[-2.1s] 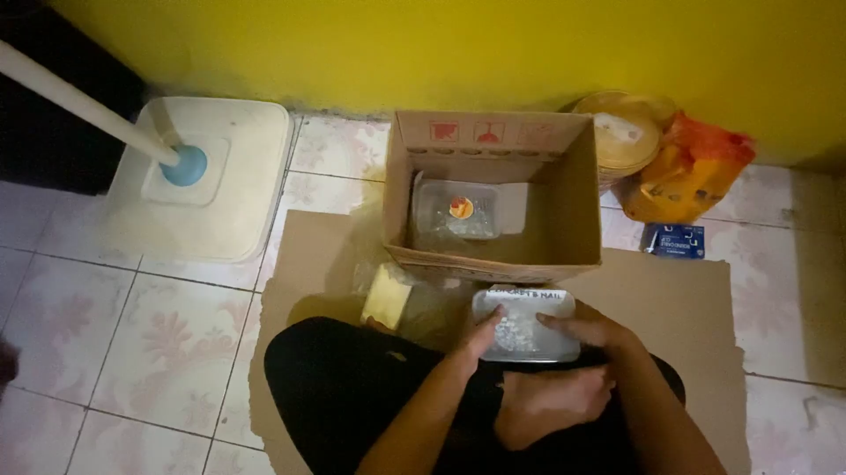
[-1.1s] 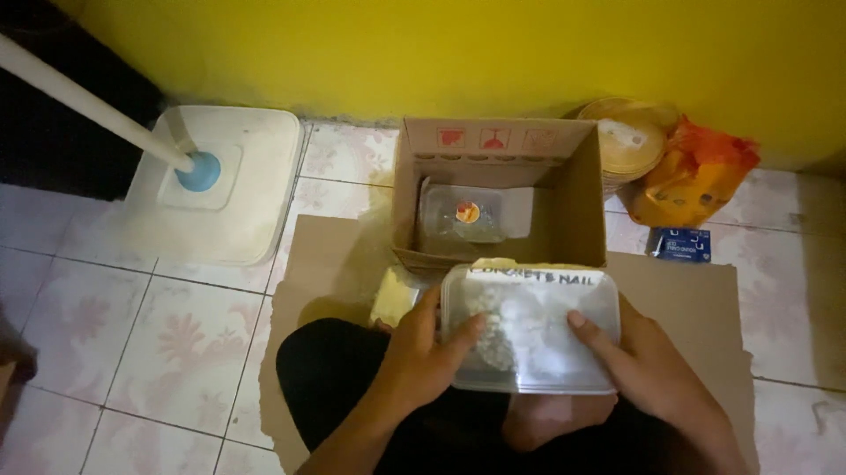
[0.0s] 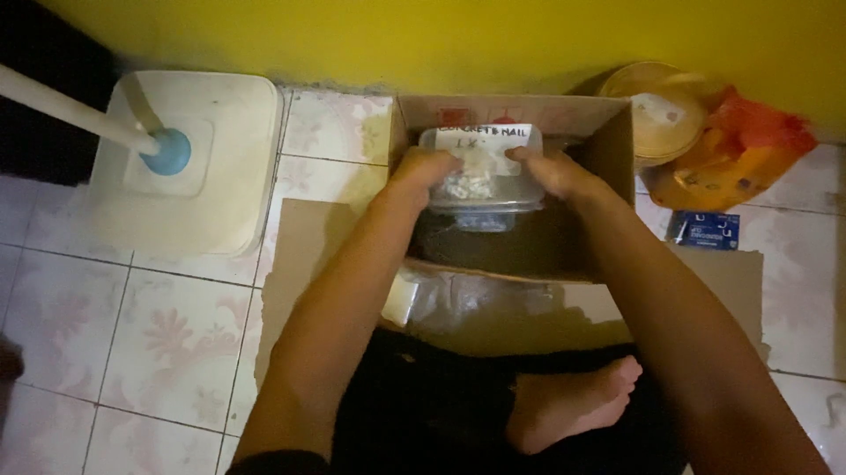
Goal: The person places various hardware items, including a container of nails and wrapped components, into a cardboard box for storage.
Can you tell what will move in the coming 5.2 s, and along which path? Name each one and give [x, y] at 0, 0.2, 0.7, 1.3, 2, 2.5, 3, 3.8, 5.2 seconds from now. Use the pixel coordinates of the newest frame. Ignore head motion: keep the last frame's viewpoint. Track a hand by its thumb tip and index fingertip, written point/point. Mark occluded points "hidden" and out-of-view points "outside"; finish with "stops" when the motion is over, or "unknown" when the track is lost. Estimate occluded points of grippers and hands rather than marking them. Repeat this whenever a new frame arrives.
clear plastic container labeled concrete nail: [482, 168] [476, 169] [478, 178] [484, 191] [543, 247] stops
open cardboard box: [513, 191] [513, 191] [513, 191] [513, 191] [505, 197] [581, 243] [589, 256] [587, 246] [531, 257]
pale yellow wrapped packet: [400, 298] [400, 298] [400, 298] [400, 298] [400, 298] [400, 298] [400, 298] [392, 298] [371, 302]
left hand: [469, 167]/[446, 162] [468, 161]/[445, 154] [458, 172]/[445, 168] [492, 174]/[442, 166] [391, 244]/[379, 181] [447, 267]/[446, 207] [436, 259]/[441, 239] [411, 308]/[398, 266] [419, 300]/[406, 239]
right hand: [511, 147]/[532, 159] [492, 151]/[523, 160] [497, 158]/[519, 178] [503, 176]/[534, 182] [623, 226]/[608, 220] [707, 286]/[683, 281] [711, 290]/[695, 310] [719, 275]/[697, 283] [649, 288]/[637, 295]

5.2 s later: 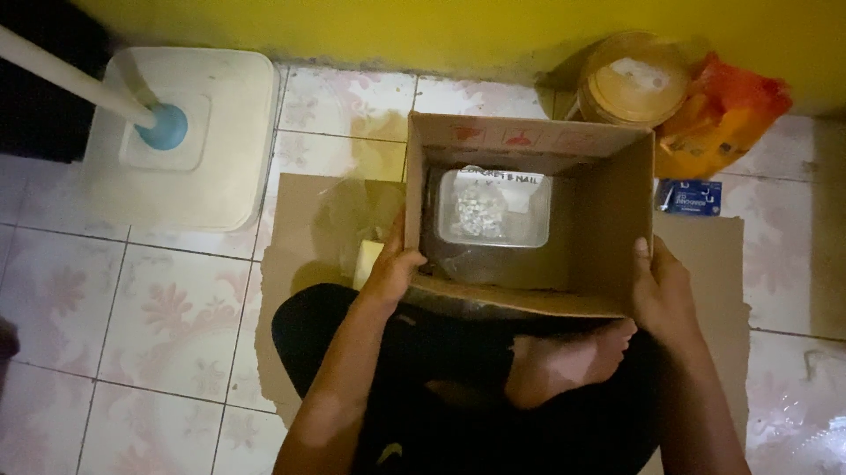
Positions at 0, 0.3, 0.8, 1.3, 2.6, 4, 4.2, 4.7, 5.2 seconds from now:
clear plastic bag: hidden hidden hidden hidden hidden [354, 203] [358, 204] [365, 200] [326, 198]
left hand: [421, 258]/[408, 202] [424, 269]/[412, 216] [470, 211]/[475, 164] [503, 170]/[478, 174] [396, 168]/[397, 151] [349, 194]/[340, 185] [356, 217]/[355, 227] [358, 208]/[348, 204] [320, 198]/[322, 206]
right hand: [640, 240]/[629, 251] [646, 250]/[633, 265] [560, 196]/[585, 186] [529, 145]/[535, 166] [422, 278]/[428, 276] [346, 237]/[355, 223] [332, 246]/[356, 224] [360, 225]/[387, 215] [315, 230]/[326, 210]

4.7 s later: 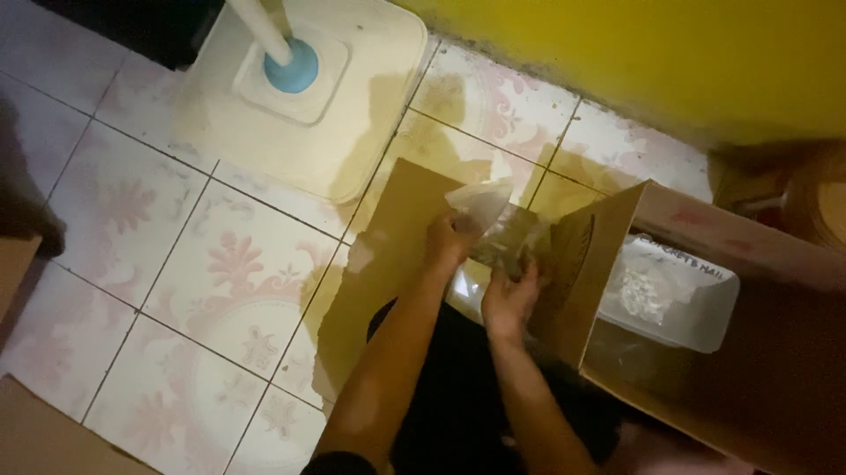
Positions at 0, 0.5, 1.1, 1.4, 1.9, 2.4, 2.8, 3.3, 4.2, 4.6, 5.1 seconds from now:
clear plastic bag: [492, 222] [479, 218] [550, 284] [620, 302] [725, 303] [653, 288] [685, 294] stops
left hand: [485, 229]/[467, 217] [464, 213]/[458, 221] [535, 289]/[564, 290] [659, 377]/[641, 326] outside [748, 236]/[694, 215] [565, 211]/[546, 210] [487, 246]/[467, 231] [491, 242]/[483, 236] [502, 241]/[490, 234] [501, 257]/[482, 250]
right hand: [493, 255]/[520, 250] [487, 270]/[515, 254] [623, 327]/[663, 317] [695, 389]/[772, 350] [771, 400]/[808, 389] [756, 301]/[736, 288] [727, 338]/[731, 315] [489, 265]/[512, 262] [498, 254]/[510, 253] [512, 260]/[525, 239] [519, 278]/[537, 266]

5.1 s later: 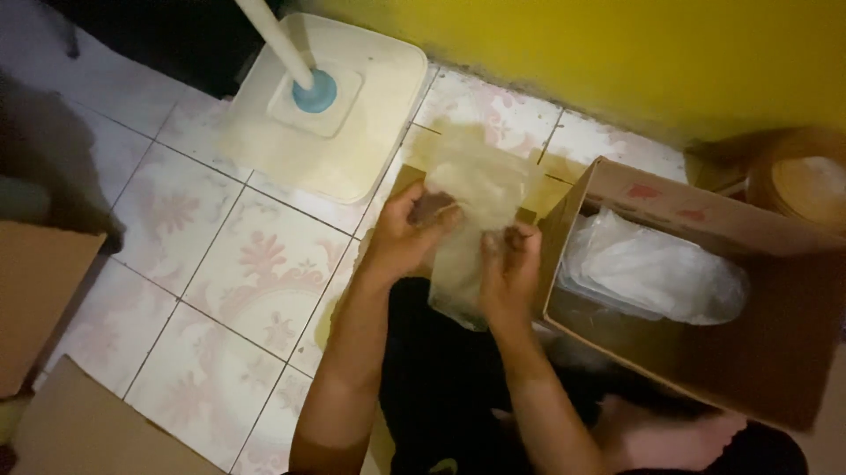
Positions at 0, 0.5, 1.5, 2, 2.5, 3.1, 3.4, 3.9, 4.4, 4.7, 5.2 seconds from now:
bunch of clear plastic bags: [476, 224] [552, 271] [651, 281] [753, 274] [683, 276] [671, 308] stops
clear plastic bag: hidden hidden hidden hidden hidden hidden [589, 372] [594, 375] [645, 436] [682, 460] [713, 403]
left hand: [468, 211]/[453, 208] [544, 279]/[534, 257] [670, 277]/[640, 241] [765, 262]/[750, 240] [675, 281]/[612, 267] [630, 398]/[626, 404] [591, 388]/[582, 383] [589, 394]/[573, 373] [588, 439]/[603, 405] [615, 473]/[623, 423] [680, 388]/[658, 398]
right hand: [489, 237]/[505, 227] [633, 280]/[657, 257] outside outside [733, 252]/[722, 238] [701, 437]/[679, 408] [603, 418]/[605, 420] [615, 404]/[622, 407] outside outside [820, 454]/outside

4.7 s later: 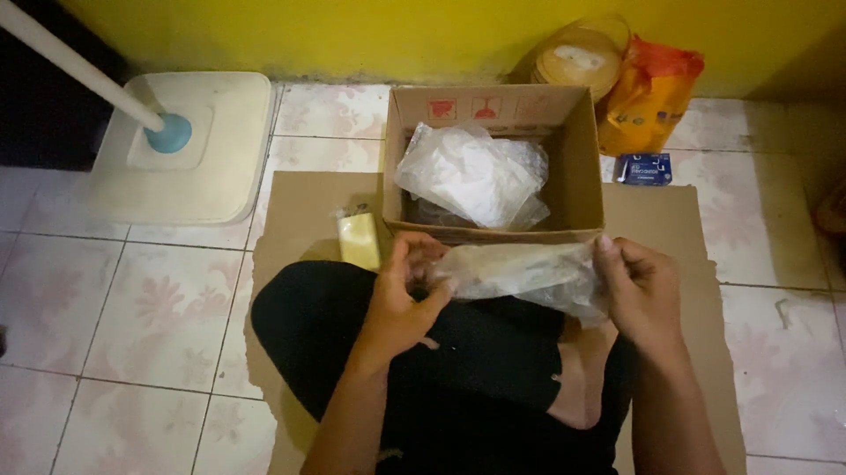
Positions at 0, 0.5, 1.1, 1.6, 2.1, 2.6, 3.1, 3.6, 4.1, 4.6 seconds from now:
clear plastic bag: [522, 276] [525, 222] [500, 148] [490, 160] stops
left hand: [445, 284]/[439, 244] [462, 195]/[458, 214] [426, 112]/[418, 123] [406, 137]/[385, 166] [405, 185]/[407, 182] [412, 178]/[424, 179] [403, 188]/[401, 194] [403, 173]/[404, 187] [393, 170]/[400, 178] [355, 209]/[345, 227]
right hand: [603, 240]/[596, 277] [580, 208]/[603, 181] [573, 112]/[584, 98] [582, 140]/[607, 117] [598, 185]/[567, 190] [607, 176]/[578, 178] [603, 176]/[581, 177] [604, 161]/[593, 162] [403, 276]/[395, 274] [358, 245]/[381, 237]

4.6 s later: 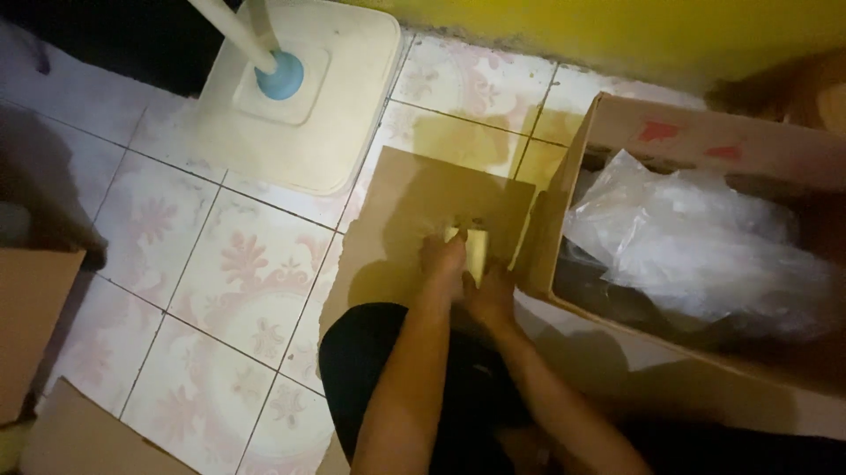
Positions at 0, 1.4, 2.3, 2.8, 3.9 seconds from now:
pale yellow wrapped packet: [467, 253] [651, 362] [709, 379] [773, 333] [668, 239]
clear plastic bag: hidden [609, 415] [665, 414] [663, 403] [561, 349]
left hand: [470, 228]/[449, 240] [580, 372]/[572, 340] [643, 329]/[623, 316] [731, 317]/[664, 265] [453, 211]/[459, 221]
right hand: [462, 271]/[488, 262] [708, 410]/[691, 390] [817, 410]/[833, 360] outside [610, 399]/[611, 396]

